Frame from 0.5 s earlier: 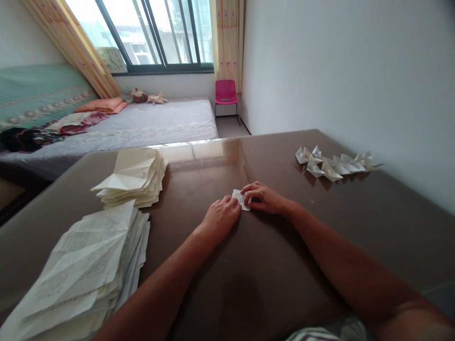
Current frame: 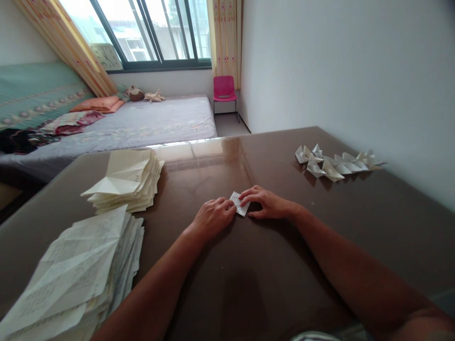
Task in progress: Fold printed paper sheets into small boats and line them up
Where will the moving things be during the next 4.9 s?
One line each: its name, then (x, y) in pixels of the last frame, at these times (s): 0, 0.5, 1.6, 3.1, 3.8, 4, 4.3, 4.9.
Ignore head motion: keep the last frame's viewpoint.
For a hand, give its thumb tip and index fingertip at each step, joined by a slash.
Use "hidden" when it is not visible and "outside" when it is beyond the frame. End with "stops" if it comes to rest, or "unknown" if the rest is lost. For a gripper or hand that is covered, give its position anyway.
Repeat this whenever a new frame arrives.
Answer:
folded printed paper boat: (240, 204) (238, 199) (237, 199) (237, 198) (237, 190) (237, 193) stops
left hand: (233, 213)/(235, 212) (232, 204)/(232, 207) (236, 203)/(239, 196) (230, 212)/(238, 209) (234, 202)/(231, 187) (238, 200)/(236, 188) stops
right hand: (251, 215)/(241, 209) (246, 201)/(243, 202) (241, 196)/(243, 197) (241, 199)/(241, 197) (243, 192)/(246, 188) (242, 194)/(246, 190) (241, 195)/(244, 190) (238, 203)/(236, 190)

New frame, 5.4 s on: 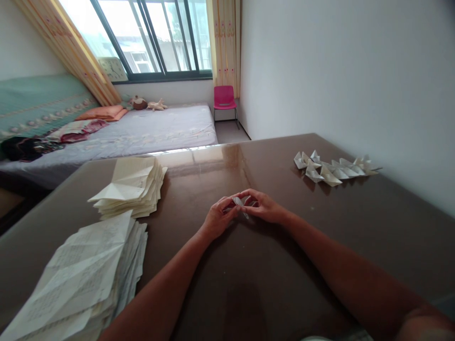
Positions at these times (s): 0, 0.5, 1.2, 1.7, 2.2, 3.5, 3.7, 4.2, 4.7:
left hand: (240, 208)/(242, 199) (241, 209)/(243, 198) (232, 209)/(238, 202) (237, 204)/(238, 205) (243, 204)/(244, 196) (246, 221)/(245, 213) stops
right hand: (242, 210)/(238, 199) (243, 211)/(238, 201) (245, 205)/(242, 200) (246, 202)/(243, 203) (247, 201)/(246, 203) (248, 201)/(238, 200) (248, 207)/(234, 203) (256, 209)/(239, 204) (252, 216)/(240, 211)

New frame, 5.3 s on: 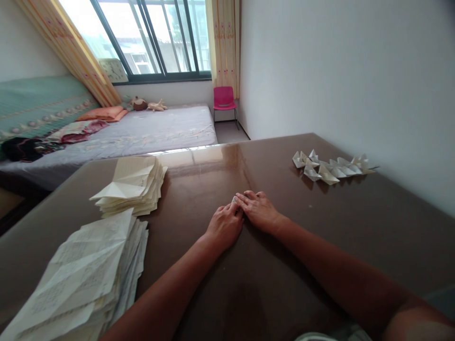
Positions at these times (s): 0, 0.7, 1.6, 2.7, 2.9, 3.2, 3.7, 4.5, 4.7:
left hand: (242, 220)/(245, 211) (235, 208)/(235, 198) (237, 204)/(238, 200) (225, 196)/(224, 196) (224, 196)/(222, 197) (227, 200)/(226, 201) (230, 202)/(229, 202) (240, 204)/(232, 197) (241, 206)/(236, 202)
right hand: (245, 208)/(235, 200) (242, 207)/(241, 201) (242, 203)/(242, 201) (251, 194)/(253, 192) (253, 194)/(256, 193) (253, 206)/(247, 189) (247, 211)/(250, 206) (245, 201)/(254, 199) (246, 207)/(247, 191)

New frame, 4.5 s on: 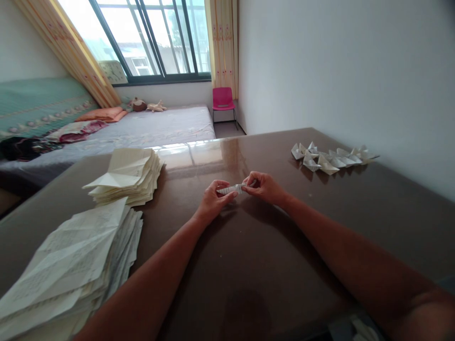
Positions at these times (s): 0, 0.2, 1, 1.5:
right hand: (242, 189)/(251, 188) (242, 194)/(244, 180) (244, 193)/(246, 191) (241, 192)/(242, 191)

